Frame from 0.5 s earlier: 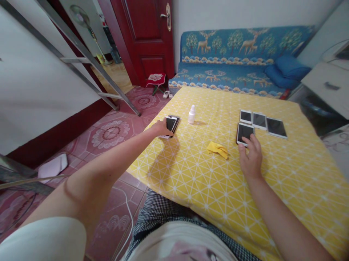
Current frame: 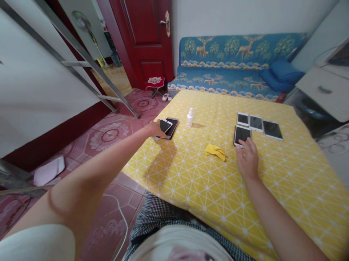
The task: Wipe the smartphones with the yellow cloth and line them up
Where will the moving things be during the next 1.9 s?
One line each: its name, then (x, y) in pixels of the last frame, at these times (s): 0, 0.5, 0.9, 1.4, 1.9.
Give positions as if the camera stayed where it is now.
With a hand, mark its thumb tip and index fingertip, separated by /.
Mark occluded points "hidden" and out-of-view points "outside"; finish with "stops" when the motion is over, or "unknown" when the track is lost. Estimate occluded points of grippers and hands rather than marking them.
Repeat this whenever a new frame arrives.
white smartphone: (164, 127) (187, 120) (214, 131) (211, 137) (216, 138)
yellow cloth: (216, 152) (216, 152) (224, 152) (234, 139) (239, 141)
left hand: (165, 138)/(161, 123) (182, 132)/(191, 118) (217, 134)/(217, 134) (212, 138)/(214, 134) (210, 133)/(220, 133)
right hand: (237, 147)/(238, 141) (219, 153)/(222, 141) (224, 150)/(221, 151) (236, 138)/(235, 138) (237, 139)/(235, 135)

